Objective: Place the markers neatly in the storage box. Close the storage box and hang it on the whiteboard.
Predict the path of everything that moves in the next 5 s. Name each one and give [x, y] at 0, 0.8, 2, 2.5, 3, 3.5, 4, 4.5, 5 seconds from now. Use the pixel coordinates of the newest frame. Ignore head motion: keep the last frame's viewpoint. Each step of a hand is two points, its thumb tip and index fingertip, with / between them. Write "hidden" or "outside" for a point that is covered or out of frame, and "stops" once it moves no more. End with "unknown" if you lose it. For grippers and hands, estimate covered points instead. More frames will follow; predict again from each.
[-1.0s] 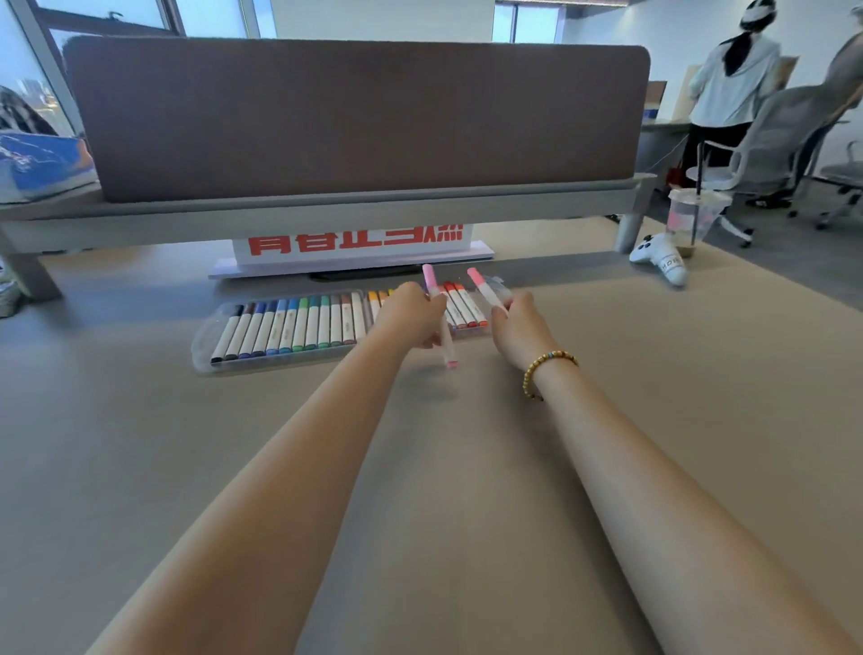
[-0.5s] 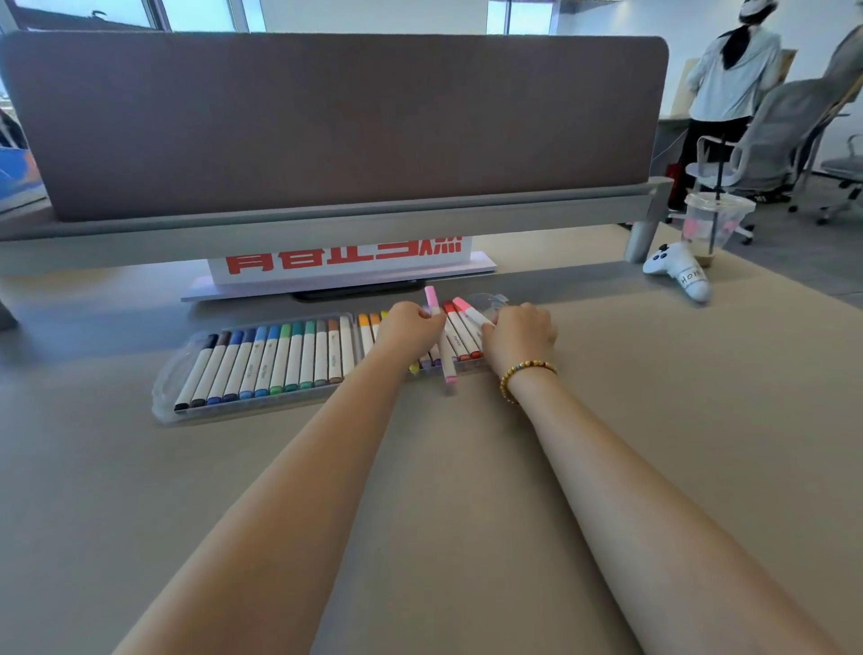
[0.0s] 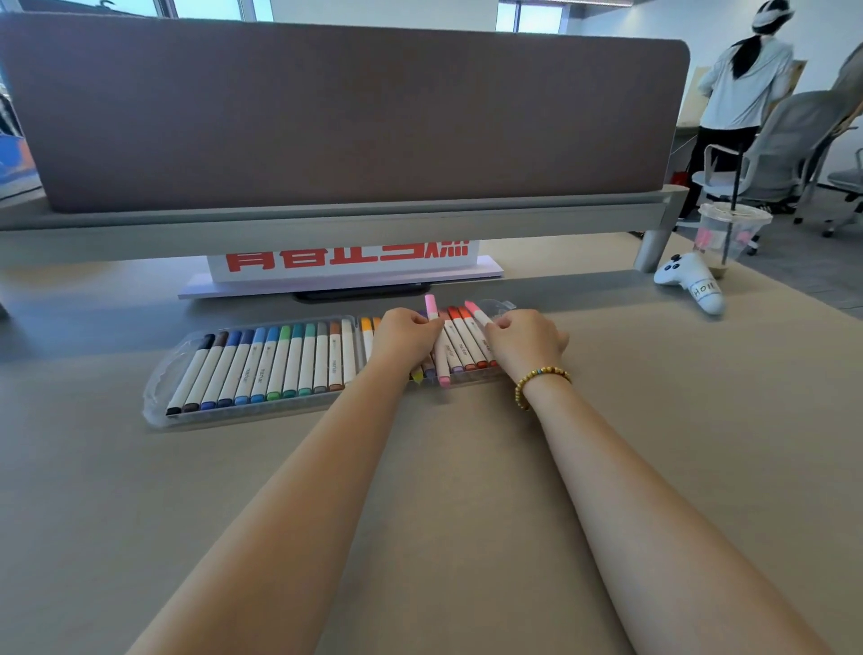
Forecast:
light pink-capped marker: [438, 340] [450, 338] [518, 321] [514, 319] [319, 260] stops
clear plastic marker storage box: [351, 357] [351, 357] [351, 357] [351, 357] [351, 357] [359, 353] [357, 355] [379, 258] [351, 313]
left hand: [441, 314]/[440, 334] [447, 310]/[443, 331] [459, 329]/[457, 321] [455, 331]/[455, 331] [453, 329]/[450, 351] [183, 381]/[161, 371] [181, 342]/[129, 322] [412, 330]/[345, 224] [303, 265]/[303, 231]
right hand: [498, 317]/[493, 341] [485, 319]/[485, 322] [503, 326]/[508, 322] [495, 320]/[500, 323] [491, 314]/[487, 322] [512, 340]/[540, 335] [545, 325]/[559, 307] [439, 239]/[413, 199] [443, 206]/[480, 183]

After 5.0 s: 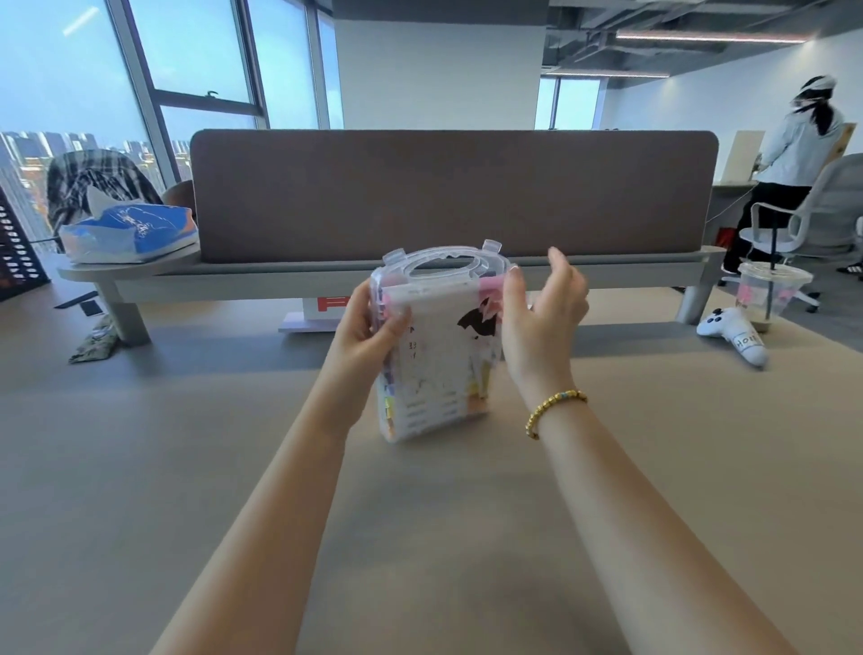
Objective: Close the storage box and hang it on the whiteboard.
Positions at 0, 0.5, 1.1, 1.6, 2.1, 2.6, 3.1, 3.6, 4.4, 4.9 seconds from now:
clear plastic marker storage box: [436, 346] [433, 359] [437, 366] [437, 365] [436, 362] [470, 382] outside hidden hidden hidden
left hand: [414, 307]/[414, 282] [372, 253]/[393, 293] [384, 261]/[410, 300] [387, 263]/[408, 290] [413, 332]/[412, 330] [434, 398]/[447, 386] outside unknown
right hand: [517, 267]/[544, 249] [492, 266]/[478, 292] [495, 275]/[484, 297] [498, 265]/[482, 283] [504, 256]/[473, 291] [554, 372]/[530, 392] outside unknown

